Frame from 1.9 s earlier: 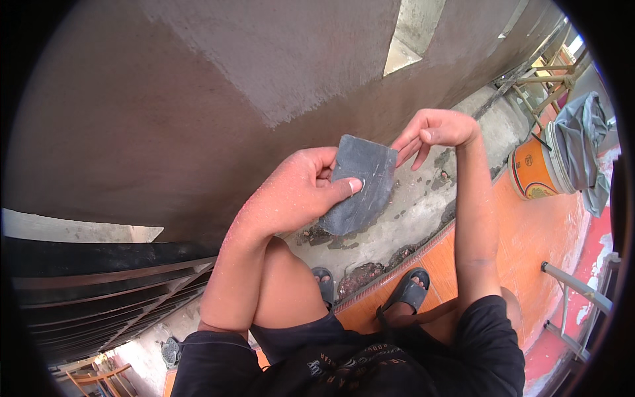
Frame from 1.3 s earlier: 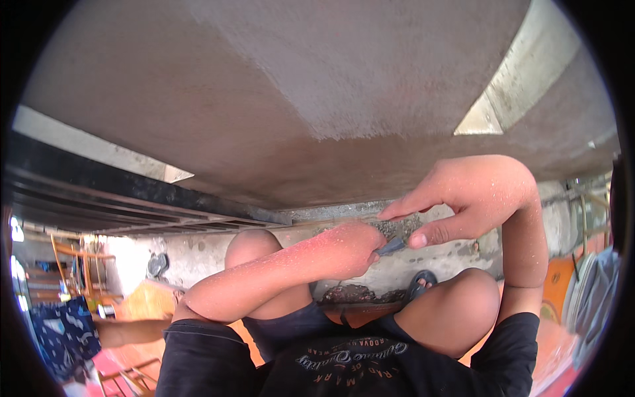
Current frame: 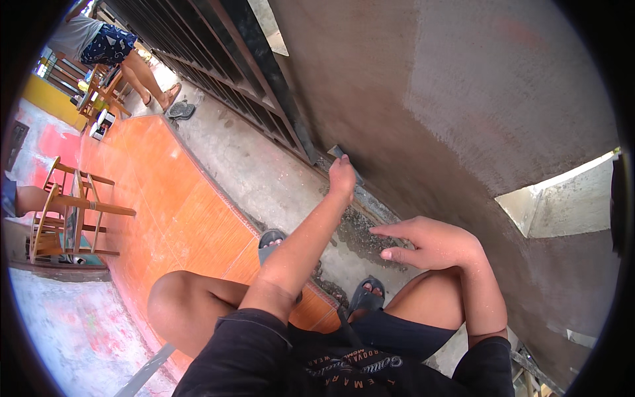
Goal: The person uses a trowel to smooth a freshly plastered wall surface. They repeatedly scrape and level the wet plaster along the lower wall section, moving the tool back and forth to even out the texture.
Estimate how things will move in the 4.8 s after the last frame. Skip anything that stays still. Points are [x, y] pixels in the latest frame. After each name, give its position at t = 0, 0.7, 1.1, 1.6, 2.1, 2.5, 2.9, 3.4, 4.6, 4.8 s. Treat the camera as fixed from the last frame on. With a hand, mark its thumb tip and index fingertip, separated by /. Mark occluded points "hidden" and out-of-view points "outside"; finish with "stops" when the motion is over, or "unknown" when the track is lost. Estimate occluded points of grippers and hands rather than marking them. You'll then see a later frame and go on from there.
grey flat plastering scraper: [342, 161] [342, 162] [339, 163] [318, 147] [348, 168] [366, 184] [351, 175] [338, 166] [354, 178] [356, 179]
left hand: [344, 156]/[351, 158] [335, 148]/[347, 155] [332, 149]/[347, 156] [316, 137]/[328, 142] [344, 159]/[353, 163] [361, 168]/[362, 176] [348, 163]/[357, 171] [335, 158]/[344, 155] [358, 173]/[363, 175] [362, 179]/[362, 177]
right hand: [383, 254]/[373, 227] [417, 236]/[413, 216] [422, 235]/[417, 213] [430, 231]/[423, 209] [432, 231]/[422, 210] [431, 226]/[422, 207] [432, 225]/[422, 207] [432, 228]/[422, 207] [435, 225]/[420, 207] [436, 222]/[420, 206]

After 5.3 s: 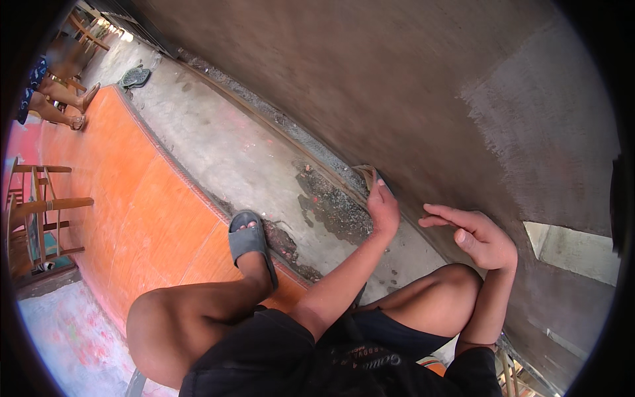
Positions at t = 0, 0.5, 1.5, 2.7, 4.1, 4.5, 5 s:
grey flat plastering scraper: [369, 176] [363, 168] [357, 193] [422, 209] [409, 202] [414, 217] [371, 175]
left hand: [371, 167]/[373, 163] [365, 161]/[365, 156] [394, 163]/[366, 170] [467, 44]/[469, 83] [462, 40]/[457, 66] [461, 29]/[461, 57] [484, 54]/[477, 70]
right hand: [459, 235]/[430, 207] [456, 234]/[430, 203] [376, 195]/[367, 195] [427, 201]/[411, 184] [413, 196]/[404, 181] [420, 214]/[411, 198] [412, 197]/[403, 181]

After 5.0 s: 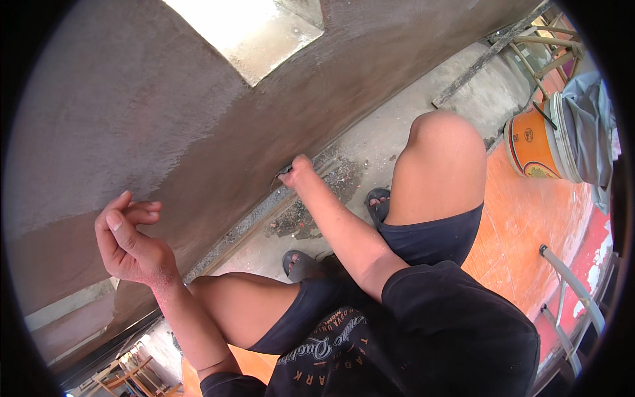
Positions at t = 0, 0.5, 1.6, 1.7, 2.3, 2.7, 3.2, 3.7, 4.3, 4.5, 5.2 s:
grey flat plastering scraper: [285, 172] [356, 122] [280, 188] [292, 177] [283, 188] [272, 198] [250, 213] [262, 198] hidden hidden [228, 264]
left hand: [108, 216]/[123, 195] [105, 219]/[121, 198] [122, 286]/[139, 273] [123, 284]/[138, 272] [112, 292]/[123, 280] [102, 311]/[109, 294] [141, 266]/[148, 256] [140, 274]/[147, 263] [137, 274]/[144, 260] [142, 282]/[158, 275] [227, 279]/[235, 273]
right hand: [311, 133]/[296, 138] [347, 124]/[332, 126] [303, 158]/[294, 159] [304, 158]/[294, 158] [277, 176]/[269, 174] [266, 185]/[259, 184] [252, 189]/[246, 188] [255, 182]/[244, 180] [256, 178]/[251, 174] [220, 244]/[218, 248] [220, 249]/[231, 253]

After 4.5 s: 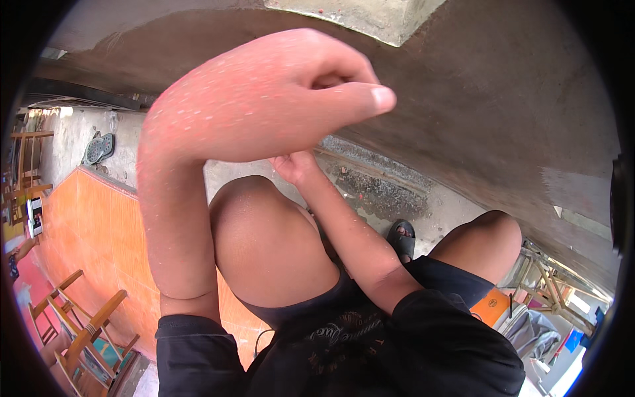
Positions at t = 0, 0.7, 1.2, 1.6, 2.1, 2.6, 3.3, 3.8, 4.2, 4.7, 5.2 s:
grey flat plastering scraper: hidden [289, 155] [244, 108] [259, 112] [238, 109] [254, 111] [249, 109] [280, 118] [256, 111] [292, 122] [284, 120]
left hand: [367, 97]/[347, 109] [272, 168]/[279, 169] [231, 101]/[243, 97] [253, 104]/[261, 111] [230, 103]/[241, 96] [218, 101]/[229, 90] [232, 101]/[241, 92] [242, 107]/[250, 98] [244, 106]/[249, 100] [260, 110]/[272, 103] [254, 109]/[264, 102]
right hand: [295, 128]/[284, 126] [309, 138]/[300, 149] [348, 133]/[337, 140] [364, 145]/[356, 151] [368, 148]/[360, 153] [362, 145]/[355, 152] [408, 134]/[348, 104] unknown

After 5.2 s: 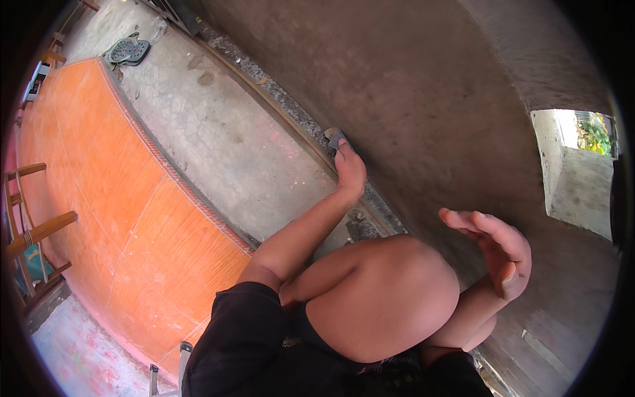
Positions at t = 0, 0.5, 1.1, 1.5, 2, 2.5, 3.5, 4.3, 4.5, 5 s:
grey flat plastering scraper: [336, 140] [330, 134] [272, 127] [265, 112] [262, 79] [263, 62] [270, 53] [237, 16] [202, 4] [263, 45]
left hand: [316, 112]/[325, 110] [306, 100]/[313, 97] [272, 123]/[286, 134] [263, 106]/[278, 116] [266, 76]/[280, 80] [262, 51]/[265, 49] [255, 35]/[257, 35] [225, 2]/[224, 5] outside/[225, 0] [236, 25]/[242, 24]
right hand: [526, 272]/[474, 210] [518, 285]/[479, 212] [520, 272]/[480, 187] [548, 298]/[512, 192] [562, 304]/[542, 206] [554, 326]/[562, 204] [567, 243]/[511, 104] [565, 221]/[487, 80] [562, 209]/[479, 63] [575, 204]/[496, 74]

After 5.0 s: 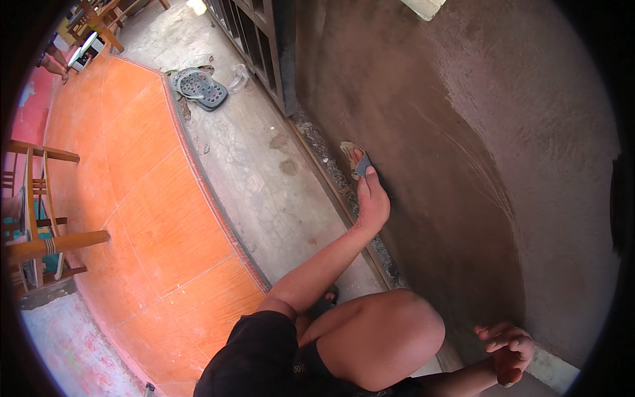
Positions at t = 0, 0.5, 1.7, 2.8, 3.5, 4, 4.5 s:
grey flat plastering scraper: [360, 162] [337, 105] [328, 129] [336, 138] [310, 159] [410, 218] [383, 187]
left hand: [341, 132]/[340, 125] [344, 105]/[337, 98] [336, 128]/[346, 123] [341, 140]/[349, 138] [332, 121]/[329, 144] [420, 226]/[416, 203] [390, 187]/[379, 169]
right hand: [513, 382]/[513, 342] [506, 385]/[509, 339] [486, 319]/[465, 266] [475, 317]/[456, 264] [554, 298]/[523, 305] [485, 288]/[461, 264] [479, 307]/[463, 291]

